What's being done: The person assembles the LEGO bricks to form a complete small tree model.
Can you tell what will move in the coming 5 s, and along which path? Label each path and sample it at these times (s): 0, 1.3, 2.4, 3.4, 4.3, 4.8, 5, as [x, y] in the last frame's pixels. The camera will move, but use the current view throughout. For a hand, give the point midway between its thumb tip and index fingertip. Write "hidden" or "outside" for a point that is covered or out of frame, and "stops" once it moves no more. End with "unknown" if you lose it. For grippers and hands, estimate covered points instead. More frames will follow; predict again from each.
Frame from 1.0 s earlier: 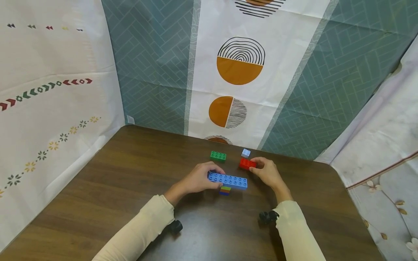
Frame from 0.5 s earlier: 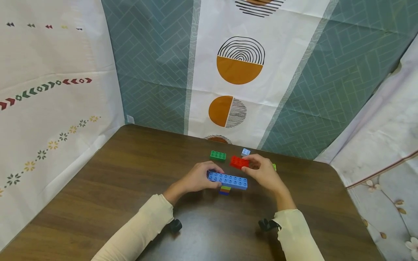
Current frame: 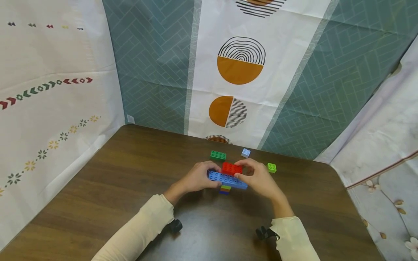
red rectangular brick: [232, 170] [225, 175] stops
right hand: [233, 170] [225, 178] [226, 177] [225, 178] [225, 178] [235, 172] [246, 166]

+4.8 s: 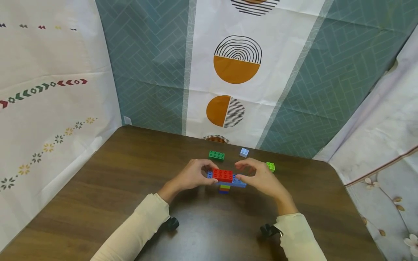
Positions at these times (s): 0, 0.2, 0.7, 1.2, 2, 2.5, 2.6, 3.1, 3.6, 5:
lime green square brick: [270, 166] [270, 166] [270, 166] [270, 166] [269, 167] [267, 166] [264, 165] [250, 169] [240, 175] [238, 177]
right hand: [234, 172] [244, 166] [262, 160] [271, 159] [271, 168] [268, 166] [266, 166] [252, 171] [242, 176] [237, 179]

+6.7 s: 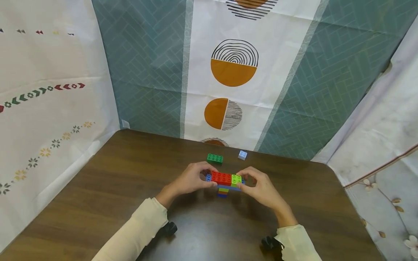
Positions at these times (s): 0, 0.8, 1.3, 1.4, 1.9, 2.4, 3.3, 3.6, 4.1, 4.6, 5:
dark green rectangular brick: [215, 159] [215, 159] [215, 159] [215, 159] [215, 158] [215, 156] [225, 167] [227, 169] stops
left hand: [215, 180] [205, 158] [206, 154] [206, 154] [208, 157] [207, 156] [216, 166] [217, 168] stops
right hand: [234, 182] [234, 181] [234, 181] [235, 181] [235, 182] [235, 181] [234, 177] [234, 177] [235, 177] [233, 172] [233, 172]

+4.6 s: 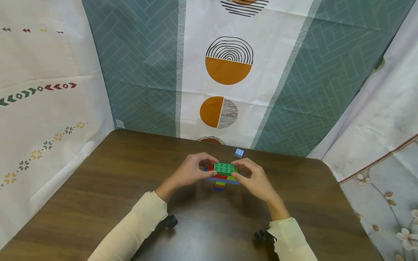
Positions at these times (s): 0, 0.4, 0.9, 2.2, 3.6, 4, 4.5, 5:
right hand: [230, 170] [229, 171] [229, 170] [229, 171] [233, 169] [239, 159] [242, 151] [242, 150]

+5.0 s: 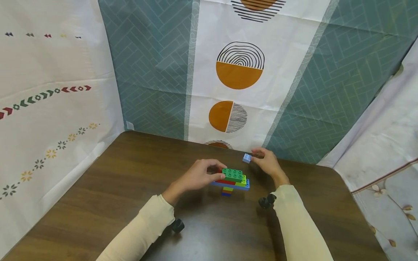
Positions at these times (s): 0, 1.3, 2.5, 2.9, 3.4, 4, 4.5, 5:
pale blue square brick: [247, 158] [247, 156] [237, 167] [234, 171] stops
right hand: [250, 155] [248, 158] [240, 168] [236, 173] stops

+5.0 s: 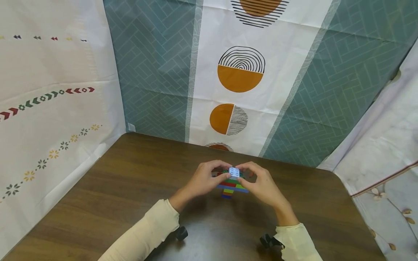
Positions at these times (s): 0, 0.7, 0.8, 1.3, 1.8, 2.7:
long blue brick on multicolored trunk: [229, 189] [229, 189] [229, 189] [229, 184] [230, 181] [230, 179]
red rectangular brick: [228, 184] [228, 184] [228, 184] [229, 177] [230, 173] [230, 171]
lime green square brick: [240, 186] [240, 186] [240, 186] [239, 179] [242, 173] [240, 172]
dark green rectangular brick: [233, 181] [232, 180] [232, 180] [233, 171] [234, 167] [232, 166]
pale blue square brick: [234, 173] [234, 173] [234, 173] [234, 166] [234, 161] [232, 161]
left hand: [229, 173] [229, 173] [229, 173] [228, 167] [228, 164] [226, 163]
right hand: [235, 175] [235, 175] [235, 175] [235, 168] stops

